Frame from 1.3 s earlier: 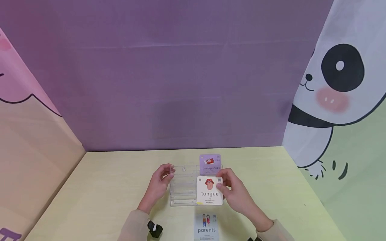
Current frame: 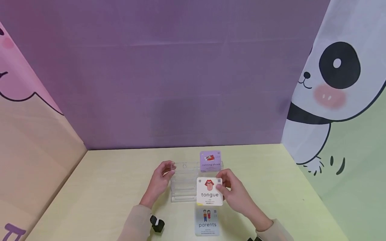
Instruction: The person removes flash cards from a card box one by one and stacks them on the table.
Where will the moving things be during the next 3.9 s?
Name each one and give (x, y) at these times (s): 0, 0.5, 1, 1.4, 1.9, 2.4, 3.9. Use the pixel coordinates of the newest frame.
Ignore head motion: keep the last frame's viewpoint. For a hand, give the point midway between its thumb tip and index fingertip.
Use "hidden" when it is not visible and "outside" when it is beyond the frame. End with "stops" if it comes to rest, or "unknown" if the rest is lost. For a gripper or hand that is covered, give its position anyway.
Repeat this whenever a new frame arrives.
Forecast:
white tongue flash card: (209, 191) (208, 192) (209, 196) (208, 199) (207, 202) (208, 204) (206, 215)
right hand: (211, 180) (209, 181) (210, 184) (209, 187) (207, 190) (208, 193) (206, 202)

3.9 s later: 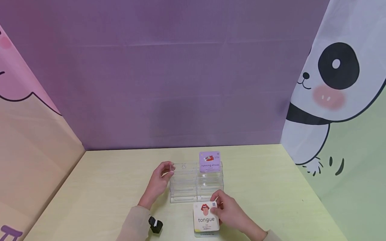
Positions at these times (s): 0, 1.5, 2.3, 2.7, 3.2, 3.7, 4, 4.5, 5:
right hand: (205, 203) (207, 208) (207, 210) (206, 210) (206, 211) (206, 209) (208, 205) (208, 197) (209, 188)

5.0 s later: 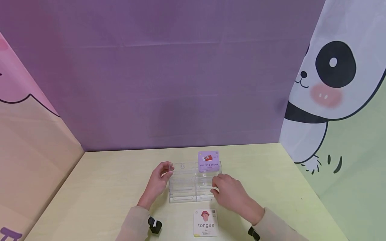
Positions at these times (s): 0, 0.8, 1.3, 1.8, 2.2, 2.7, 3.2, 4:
right hand: (208, 188) (209, 177) (208, 170) (209, 163) (210, 157) (208, 152) stops

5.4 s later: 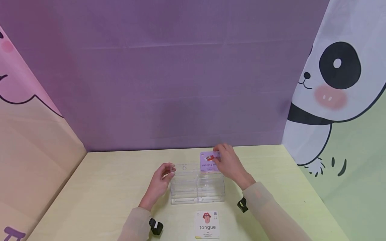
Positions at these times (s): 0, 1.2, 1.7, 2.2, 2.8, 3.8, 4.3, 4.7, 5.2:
purple running shoes flash card: (210, 161) (212, 157) (214, 156) (214, 156) (214, 159) (212, 164) (212, 167) (212, 169) (212, 174)
right hand: (208, 155) (211, 149) (212, 148) (213, 149) (213, 151) (211, 155) (210, 158) (211, 159) (211, 164)

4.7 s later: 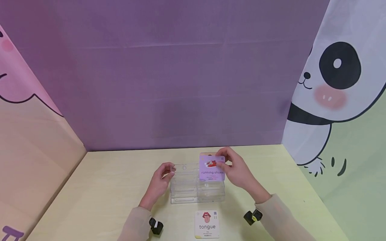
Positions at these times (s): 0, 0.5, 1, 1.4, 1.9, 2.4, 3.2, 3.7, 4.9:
purple running shoes flash card: (212, 169) (212, 173) (210, 179) (209, 182) (209, 187) (210, 191) (209, 195) (209, 199) (207, 205)
right hand: (211, 159) (211, 163) (209, 169) (208, 172) (208, 175) (208, 179) (208, 184) (207, 188) (205, 193)

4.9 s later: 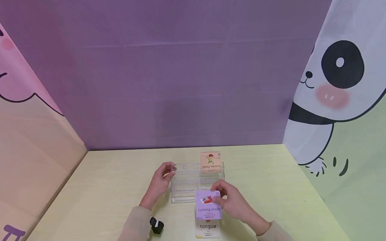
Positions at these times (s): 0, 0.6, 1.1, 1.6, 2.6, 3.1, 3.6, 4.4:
purple running shoes flash card: (208, 205) (208, 208) (209, 213) (208, 218) (208, 222) (209, 223) stops
right hand: (206, 193) (206, 196) (207, 201) (206, 205) (206, 210) (206, 211) stops

